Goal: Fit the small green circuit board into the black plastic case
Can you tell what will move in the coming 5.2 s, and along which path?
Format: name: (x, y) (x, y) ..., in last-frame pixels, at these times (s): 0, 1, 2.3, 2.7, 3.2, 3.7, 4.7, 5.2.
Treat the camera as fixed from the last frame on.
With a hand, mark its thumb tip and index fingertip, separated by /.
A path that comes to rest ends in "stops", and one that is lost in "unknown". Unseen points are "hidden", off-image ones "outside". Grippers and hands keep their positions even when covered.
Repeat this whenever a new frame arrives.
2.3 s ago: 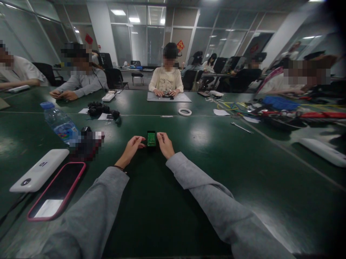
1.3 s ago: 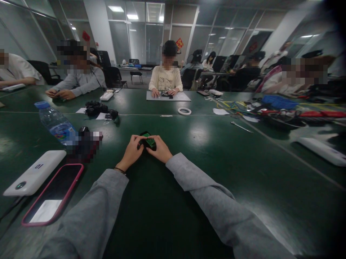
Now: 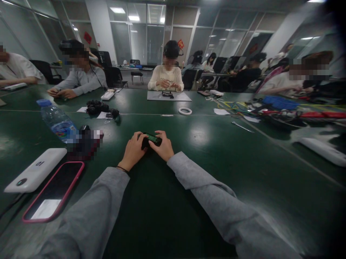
small green circuit board with screen: (153, 139) hidden (146, 146) (150, 145) (147, 147) (147, 147) (152, 150) (152, 150)
black plastic case: (150, 142) (150, 139) (146, 147) (150, 146) (147, 148) (147, 148) (152, 152) (152, 152)
left hand: (145, 147)/(147, 137) (150, 146)/(146, 137) (148, 155)/(148, 153) (150, 156)/(150, 151) (150, 156)/(149, 154) (149, 158)/(148, 153) (152, 161)/(150, 154) (151, 161)/(150, 153)
right hand: (150, 142)/(155, 132) (166, 130)/(161, 132) (150, 148)/(147, 150) (153, 144)/(150, 145) (152, 145)/(148, 146) (150, 147)/(148, 146) (148, 155)/(151, 145) (150, 155)/(151, 146)

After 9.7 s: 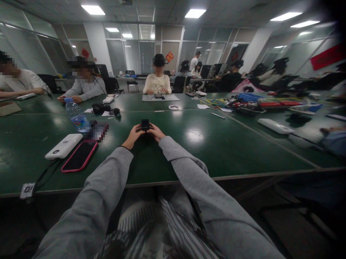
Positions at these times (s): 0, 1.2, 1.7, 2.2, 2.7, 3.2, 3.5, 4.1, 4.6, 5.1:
black plastic case: (145, 126) (146, 127) (147, 126) (150, 124) (150, 121) (160, 124) (160, 126) (164, 128) stops
left hand: (145, 131)/(142, 124) (142, 125)/(144, 123) (138, 126)/(139, 125) (141, 134)/(144, 130) (142, 137)/(147, 134) (143, 137)/(147, 133) (142, 135)/(146, 134) (137, 129)/(138, 125) (136, 125)/(138, 129) (148, 134)/(143, 126)

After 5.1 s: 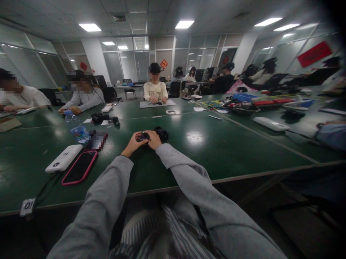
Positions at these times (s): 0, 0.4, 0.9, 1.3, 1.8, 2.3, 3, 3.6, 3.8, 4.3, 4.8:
left hand: (147, 141)/(142, 133) (138, 138)/(135, 132) (135, 137)/(134, 131) (135, 138)/(135, 131) (136, 138)/(135, 131) (137, 138)/(135, 132) (139, 138)/(138, 132) (135, 137)/(134, 131) (136, 138)/(136, 132) (139, 138)/(137, 132) (143, 140)/(141, 134)
right hand: (150, 139)/(144, 132) (148, 138)/(144, 132) (146, 139)/(146, 132) (145, 140)/(147, 133) (145, 140)/(147, 133) (148, 138)/(148, 132) (149, 139)/(148, 131) (147, 139)/(146, 132) (149, 138)/(149, 130) (150, 136)/(151, 129) (149, 137)/(146, 131)

